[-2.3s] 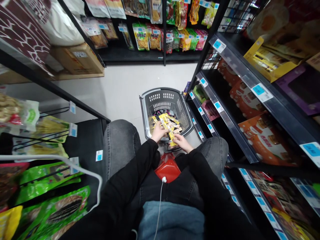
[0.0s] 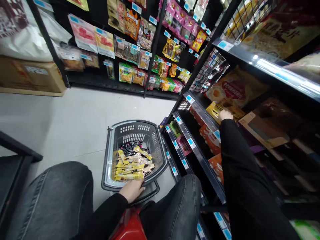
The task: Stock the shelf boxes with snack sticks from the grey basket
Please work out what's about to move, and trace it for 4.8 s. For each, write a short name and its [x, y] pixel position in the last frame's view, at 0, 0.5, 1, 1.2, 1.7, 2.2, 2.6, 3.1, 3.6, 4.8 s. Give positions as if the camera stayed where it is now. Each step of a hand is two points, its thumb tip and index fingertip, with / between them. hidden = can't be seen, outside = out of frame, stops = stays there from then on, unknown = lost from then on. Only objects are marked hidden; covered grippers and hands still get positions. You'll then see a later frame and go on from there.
yellow snack stick: hidden [226, 106] [154, 172] [152, 177] [158, 177] [157, 176] [160, 181] [153, 191] [150, 196] hidden
right hand: [222, 114]/[223, 112] [226, 112]/[225, 111] [163, 176]/[158, 171] [160, 180]/[159, 173] [171, 174]/[170, 169] [171, 171]/[170, 170] [174, 169]/[173, 166] [160, 177]/[160, 168] [161, 175]/[158, 177] [159, 157]/[162, 159]

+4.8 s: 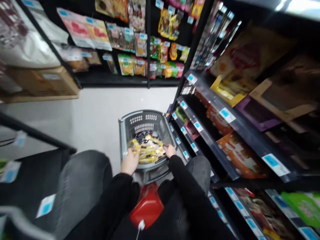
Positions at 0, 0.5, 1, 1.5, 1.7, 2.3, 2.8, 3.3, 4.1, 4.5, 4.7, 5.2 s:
yellow snack stick: hidden hidden hidden [181, 124] [159, 157] [165, 159] [163, 157] [165, 156] [160, 163] [160, 160] [158, 155] [165, 151]
left hand: [140, 149]/[138, 151] [156, 162]/[157, 163] [155, 162]/[155, 163] [154, 152]/[156, 147] [155, 156]/[155, 147] [158, 156]/[157, 155] [157, 154]/[155, 154] [156, 154]/[155, 152] [157, 159]/[155, 157] [158, 158]/[156, 156] [153, 152]/[151, 152] [156, 155]/[154, 153]
right hand: [165, 141]/[168, 143] [230, 90]/[233, 87] [234, 85]/[234, 87] [188, 132]/[188, 126] [165, 160]/[163, 156] [176, 158]/[175, 157] [175, 151]/[174, 155] [178, 153]/[176, 153] [171, 168]/[170, 167] [174, 158]/[171, 157] [181, 157]/[179, 153] [178, 149]/[179, 145]

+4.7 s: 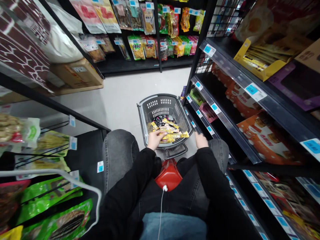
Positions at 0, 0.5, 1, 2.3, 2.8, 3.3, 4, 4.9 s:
yellow snack stick: [174, 135] [180, 132] [183, 135] [183, 135] [182, 139] [182, 141] [177, 148] [183, 135]
left hand: [168, 133]/[166, 133] [171, 135]/[170, 134] [175, 139]/[174, 137] [174, 136]/[174, 136] [174, 140]/[174, 138] [176, 144]/[174, 143] [179, 147]/[178, 149] [169, 143]/[169, 141]
right hand: [195, 138]/[194, 135] [193, 131]/[193, 127] [197, 129]/[196, 128] [197, 128]/[196, 130] [193, 132]/[196, 133] [193, 132]/[192, 130] [186, 135]/[185, 136] [197, 127]/[196, 130]

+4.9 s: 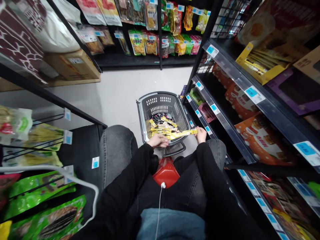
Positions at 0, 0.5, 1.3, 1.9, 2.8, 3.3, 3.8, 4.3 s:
yellow snack stick: hidden hidden hidden [176, 131] [175, 137] [174, 136] [177, 134] [185, 137]
left hand: [168, 141]/[168, 139] [164, 129]/[164, 130] [166, 134]/[168, 135] [171, 132]/[172, 125] [172, 133]/[172, 133] [170, 131]/[168, 131] [167, 128]/[168, 126] [175, 140]/[176, 137]
right hand: [196, 126]/[194, 129] [184, 120]/[181, 122] [267, 54]/[265, 58] [187, 132]/[186, 129] [184, 138]/[181, 137] [189, 138]/[184, 136] [191, 134]/[190, 132] [200, 130]/[200, 129]

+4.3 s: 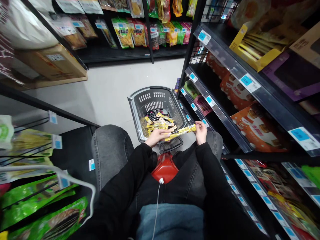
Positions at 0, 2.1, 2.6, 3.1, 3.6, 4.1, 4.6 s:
yellow snack stick: hidden hidden hidden hidden [180, 120] [178, 133] [177, 133]
left hand: [171, 136]/[172, 133] [156, 126]/[156, 124] [166, 139]/[168, 139] [166, 140]/[167, 139] [164, 125]/[167, 120] [170, 133]/[170, 131] [169, 131]/[168, 129]

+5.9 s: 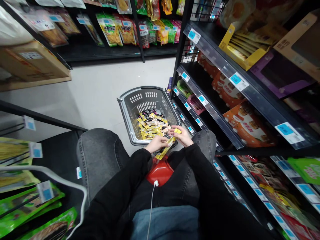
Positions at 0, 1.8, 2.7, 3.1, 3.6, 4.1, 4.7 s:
yellow snack stick: hidden hidden [248, 43] [209, 85] [167, 129] [170, 132] [168, 134]
left hand: [171, 146]/[171, 145] [151, 125]/[152, 128] [157, 130]/[157, 133] [158, 130]/[158, 133] [155, 127]/[157, 125] [161, 134]/[161, 130] [162, 134]/[162, 133]
right hand: [172, 135]/[172, 129] [189, 98]/[186, 101] [236, 36]/[235, 50] [274, 2]/[265, 18] [176, 132]/[171, 132] [177, 134]/[177, 128] [182, 133]/[182, 131]

